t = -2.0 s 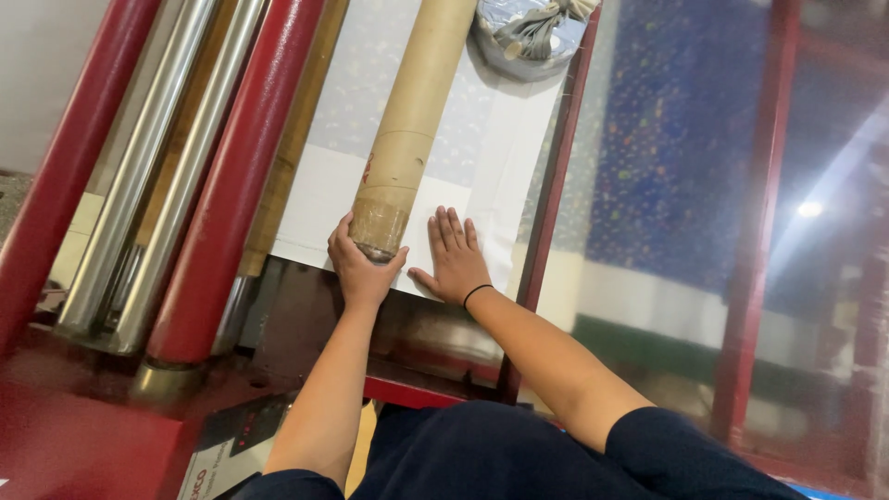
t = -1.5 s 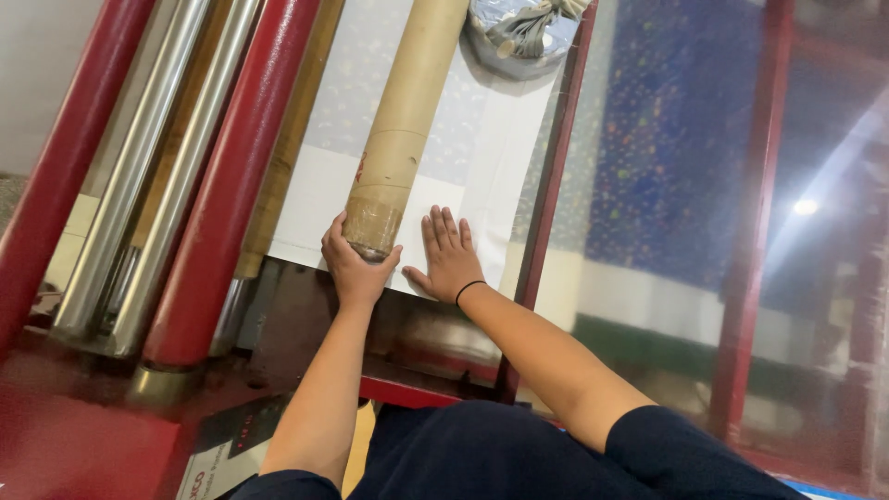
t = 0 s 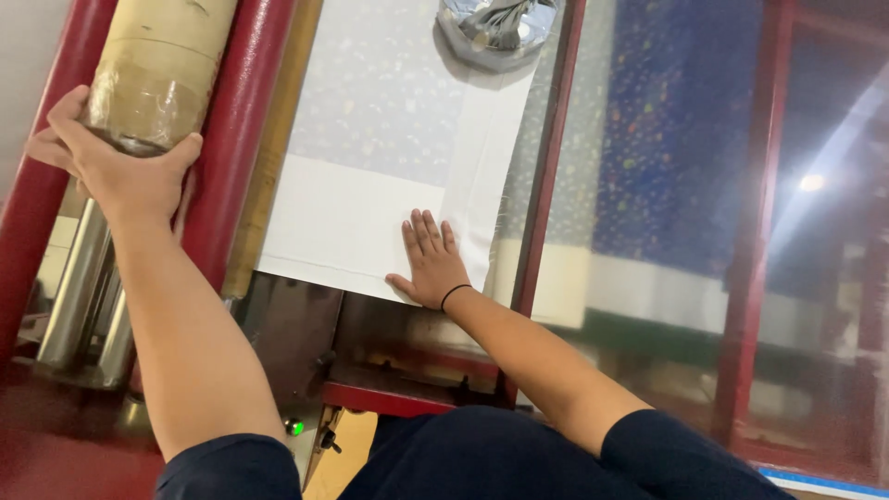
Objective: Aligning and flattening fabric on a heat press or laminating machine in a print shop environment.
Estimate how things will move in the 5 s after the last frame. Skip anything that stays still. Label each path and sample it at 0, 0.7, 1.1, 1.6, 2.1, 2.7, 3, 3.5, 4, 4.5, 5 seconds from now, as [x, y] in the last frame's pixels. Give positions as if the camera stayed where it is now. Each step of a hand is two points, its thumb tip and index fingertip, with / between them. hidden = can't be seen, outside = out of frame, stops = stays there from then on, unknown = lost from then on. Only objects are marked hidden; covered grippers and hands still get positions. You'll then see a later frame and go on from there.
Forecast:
cardboard tube with taped end: [161, 62] [109, 76] stops
white fabric sheet: [396, 146] [396, 146] [396, 146] [375, 135] [340, 61] [300, 24] [294, 35] [301, 42] [302, 49] [315, 63] [303, 67]
left hand: [198, 146]/[90, 91] [420, 238]/[407, 202] [440, 258]/[406, 203] [444, 281]/[420, 209] [443, 292]/[417, 221] [435, 297]/[410, 222] [434, 296]/[410, 221] [431, 292]/[407, 218] [427, 292]/[404, 220] [412, 251]/[397, 221] [434, 252]/[412, 196]
right hand: [388, 275]/[407, 221] [397, 276]/[409, 220] [407, 297]/[428, 234] [444, 281]/[444, 243] [371, 111]/[392, 65] [364, 115]/[402, 58] [365, 117]/[403, 61] [362, 116]/[399, 59] stops

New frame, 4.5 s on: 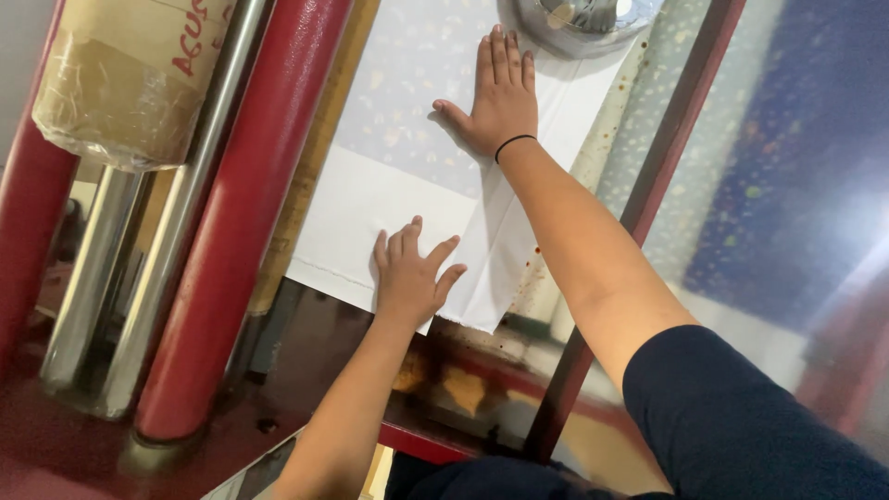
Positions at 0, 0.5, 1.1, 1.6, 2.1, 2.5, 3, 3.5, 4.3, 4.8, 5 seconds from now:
white fabric sheet: [442, 160] [441, 161] [437, 159] [438, 160] [438, 158] [438, 157] [441, 154] [441, 150] [446, 140] stops
left hand: [466, 275]/[454, 236] [492, 284]/[478, 216] [491, 286]/[479, 217] [489, 290]/[479, 220] [491, 299]/[487, 226] [488, 304]/[486, 225] [488, 303]/[485, 223] [484, 300]/[483, 221] [482, 300]/[478, 218] stops
right hand: [435, 104]/[491, 38] [434, 104]/[487, 37] [429, 99]/[481, 32] [428, 97]/[480, 31] [426, 94]/[479, 30] [426, 92]/[478, 30] [427, 90]/[478, 27] [425, 86]/[477, 23] [426, 79]/[478, 17] stops

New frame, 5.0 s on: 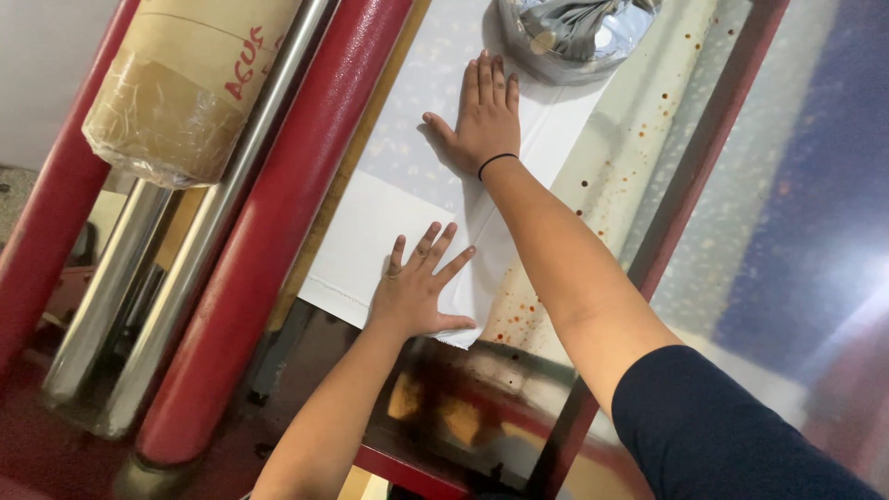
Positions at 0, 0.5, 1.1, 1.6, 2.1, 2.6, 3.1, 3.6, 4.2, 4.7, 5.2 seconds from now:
white fabric sheet: [446, 178] [446, 177] [445, 177] [440, 178] [438, 183] [426, 181] [426, 176] [428, 178] [425, 180] stops
left hand: [473, 329]/[472, 249] [473, 329]/[472, 248] [470, 326]/[470, 246] [465, 326]/[465, 245] [465, 330]/[465, 247] [460, 322]/[381, 252] [457, 319]/[378, 249] [457, 318]/[428, 268] [456, 308]/[445, 273] [483, 287]/[471, 235] [487, 296]/[468, 232]
right hand: [427, 115]/[477, 61] [426, 113]/[475, 60] [422, 112]/[470, 59] [428, 102]/[479, 52] [442, 152]/[476, 101] [437, 144]/[460, 99] [431, 150]/[462, 95] [432, 142]/[488, 84] [434, 140]/[492, 88] [429, 140]/[483, 89] [430, 135]/[484, 91]

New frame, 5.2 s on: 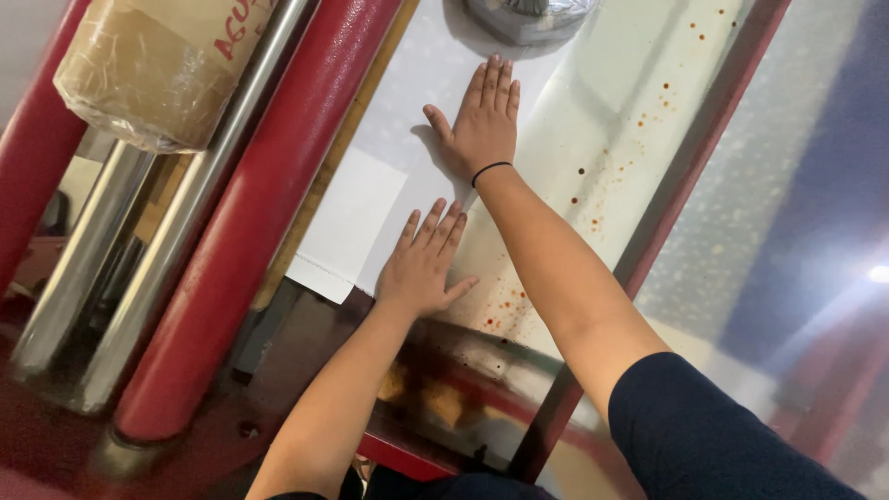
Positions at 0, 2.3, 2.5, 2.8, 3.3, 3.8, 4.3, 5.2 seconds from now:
gray cloth-wrapped knotted weight: [528, 14] hidden [675, 27] [742, 91] [736, 87] stops
white fabric sheet: [414, 149] [427, 113] [430, 121] [437, 119] [436, 113] [423, 109] [416, 113] [419, 91]
left hand: [474, 278]/[459, 211] [464, 279]/[458, 215] [457, 280]/[452, 217] [460, 280]/[454, 216] [459, 287]/[452, 220] [437, 268]/[393, 223] [437, 275]/[394, 235] [436, 268]/[391, 234]

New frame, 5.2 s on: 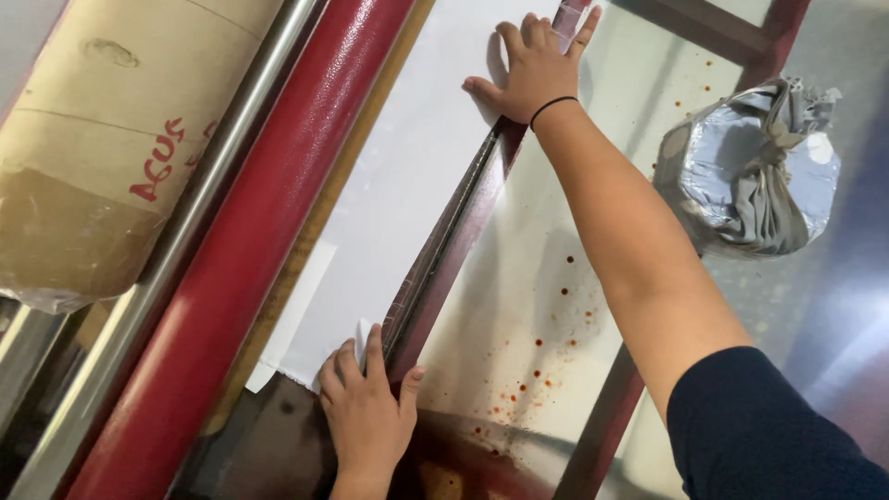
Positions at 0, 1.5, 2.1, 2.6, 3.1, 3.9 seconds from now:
white fabric sheet: [403, 174] [376, 190] [375, 177] [380, 165] [387, 157] [376, 163]
left hand: [420, 369]/[372, 327] [412, 305]/[381, 249] [381, 319]/[331, 280] [354, 316]/[350, 290] [358, 301]/[344, 282] [354, 303]/[331, 281]

